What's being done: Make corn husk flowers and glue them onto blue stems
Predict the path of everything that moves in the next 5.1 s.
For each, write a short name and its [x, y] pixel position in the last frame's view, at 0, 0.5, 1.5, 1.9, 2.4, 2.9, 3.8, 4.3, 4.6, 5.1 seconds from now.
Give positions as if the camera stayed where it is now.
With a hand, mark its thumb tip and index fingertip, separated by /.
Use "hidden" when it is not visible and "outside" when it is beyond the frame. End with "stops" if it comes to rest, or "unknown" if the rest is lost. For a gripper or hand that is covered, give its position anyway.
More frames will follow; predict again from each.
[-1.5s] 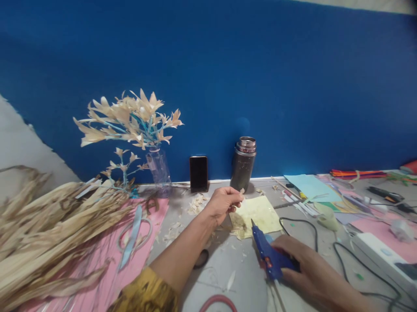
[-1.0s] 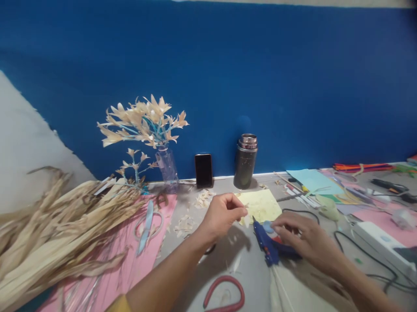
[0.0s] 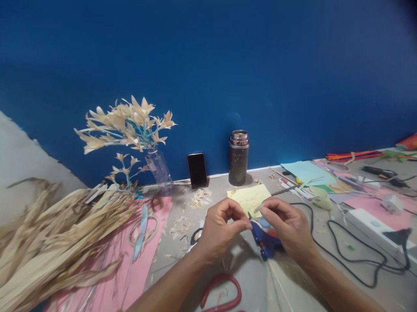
small corn husk flower: [250, 222] [250, 219] [244, 217] [244, 223] [253, 206] [250, 207] [246, 217] [248, 217] [248, 218] [248, 222]
left hand: [253, 224]/[245, 218] [254, 223]/[248, 220] [250, 220]/[244, 218] [253, 224]/[249, 219] [240, 214]/[233, 218] [243, 213]/[245, 213] [249, 222]/[245, 222] [248, 224]/[248, 229] [250, 222]/[248, 232] [254, 225]/[252, 228]
right hand: [262, 207]/[263, 215] [257, 214]/[258, 223] [249, 220]/[247, 221] [248, 222]/[254, 230] [256, 210]/[263, 220] [253, 218]/[261, 225] [247, 220]/[252, 232] [250, 222]/[250, 224] stops

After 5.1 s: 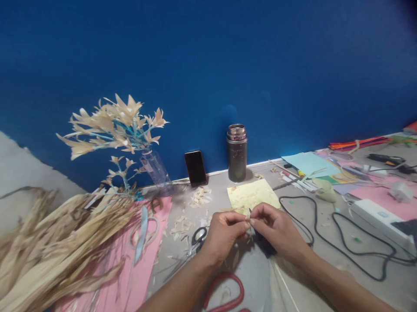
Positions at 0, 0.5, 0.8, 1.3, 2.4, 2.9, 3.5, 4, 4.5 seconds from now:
small corn husk flower: [248, 220] [249, 221] [251, 225] [253, 226] [251, 224] [253, 228] [251, 222] [247, 226] [256, 206]
left hand: [254, 224]/[253, 227] [252, 226]/[246, 229] [252, 232]/[252, 235] [253, 232]/[253, 235] [250, 227]/[250, 228] [254, 233]/[255, 238] [250, 228]/[252, 229] [254, 225]/[250, 216] [240, 210]/[241, 220]
right hand: [249, 221]/[253, 223] [253, 212]/[253, 225] [251, 217]/[257, 229] [251, 212]/[259, 227] [251, 220]/[256, 228] [252, 223]/[253, 226] [255, 213]/[258, 225] [249, 221]/[257, 232] [257, 209]/[261, 220]

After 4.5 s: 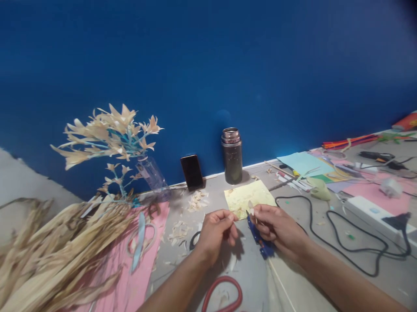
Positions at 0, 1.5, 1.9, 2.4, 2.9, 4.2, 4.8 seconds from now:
small corn husk flower: [251, 208] [234, 252] [234, 253] [239, 259] [238, 261] [239, 266] [236, 258]
left hand: [236, 213]/[237, 223] [237, 263]/[231, 261] [234, 256]/[230, 262] [240, 266]/[234, 266] [235, 259]/[235, 270] [239, 267]/[238, 273] [234, 259]/[231, 260]
right hand: [252, 211]/[256, 222] [238, 256]/[246, 271] [238, 258]/[241, 265] [237, 247]/[245, 262] [236, 252]/[245, 261] [236, 255]/[246, 267] [237, 254]/[243, 263]

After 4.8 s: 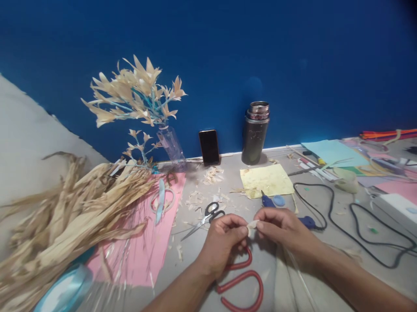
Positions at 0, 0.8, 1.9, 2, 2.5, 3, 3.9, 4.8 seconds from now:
small corn husk flower: [252, 227] [267, 222] [251, 226] [249, 226] [243, 223] [219, 214] [221, 216] [230, 219]
left hand: [251, 228]/[245, 228] [234, 212]/[231, 217] [250, 246]/[253, 223] [252, 253]/[252, 219] [245, 233]/[243, 232] [220, 217]/[220, 222] [224, 221]/[220, 224] [232, 227]/[230, 229]
right hand: [255, 224]/[258, 232] [262, 216]/[267, 224] [252, 224]/[260, 236] [252, 218]/[259, 230] [243, 218]/[250, 228] [240, 193]/[240, 201] [247, 218]/[244, 218] [231, 230]/[234, 228]

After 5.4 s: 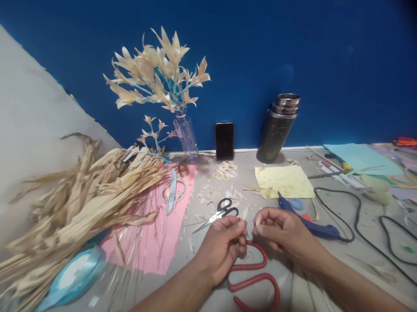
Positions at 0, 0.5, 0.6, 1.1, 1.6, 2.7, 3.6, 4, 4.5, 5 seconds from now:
blue hot glue gun: [300, 218] [300, 218] [300, 218] [300, 218] [300, 218] [298, 221] [316, 212] [312, 212] stops
small corn husk flower: [244, 216] [244, 218] [246, 220] [246, 221] [245, 222] [250, 205] [272, 176] stops
single corn husk petal: [255, 230] [251, 235] [251, 236] [253, 240] [256, 235] [248, 216] [270, 192] stops
left hand: [248, 223]/[242, 226] [248, 226]/[242, 227] [250, 230]/[246, 230] [250, 226]/[243, 228] [255, 234]/[244, 231] [249, 210]/[242, 211] [276, 181]/[268, 180] [278, 183]/[270, 181] [280, 180]/[268, 180] [281, 180]/[269, 181]
right hand: [252, 225]/[258, 231] [253, 247]/[245, 221] [252, 248]/[244, 224] [251, 234]/[256, 243] [254, 229]/[254, 239] [312, 227]/[299, 217] [307, 220]/[295, 208] [308, 219]/[292, 207] [305, 217]/[297, 220] [305, 218]/[296, 217]

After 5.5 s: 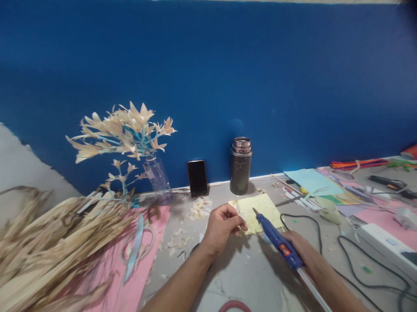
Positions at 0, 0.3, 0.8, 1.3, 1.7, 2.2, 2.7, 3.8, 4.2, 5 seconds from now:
blue hot glue gun: [280, 243] [274, 244] [269, 251] [269, 262] stops
small corn husk flower: [239, 211] [239, 211] [238, 212] [244, 214] [246, 216] [254, 222] [258, 227] stops
single corn husk petal: [241, 231] [241, 231] [242, 230] [249, 231] [250, 229] [266, 220] [263, 223] [264, 229] stops
left hand: [247, 217]/[237, 219] [247, 218]/[238, 219] [247, 214]/[233, 215] [252, 216]/[242, 219] [253, 216]/[244, 222] [262, 227]/[259, 231] [264, 232]/[260, 236] [258, 227]/[260, 232] [258, 231]/[262, 239] [254, 228]/[260, 239]
right hand: [278, 250]/[274, 253] [282, 253]/[270, 244] [286, 266]/[265, 244] [259, 229]/[251, 226] [259, 226]/[255, 225] [274, 215]/[274, 222] [269, 220]/[269, 228] [263, 225]/[264, 231] stops

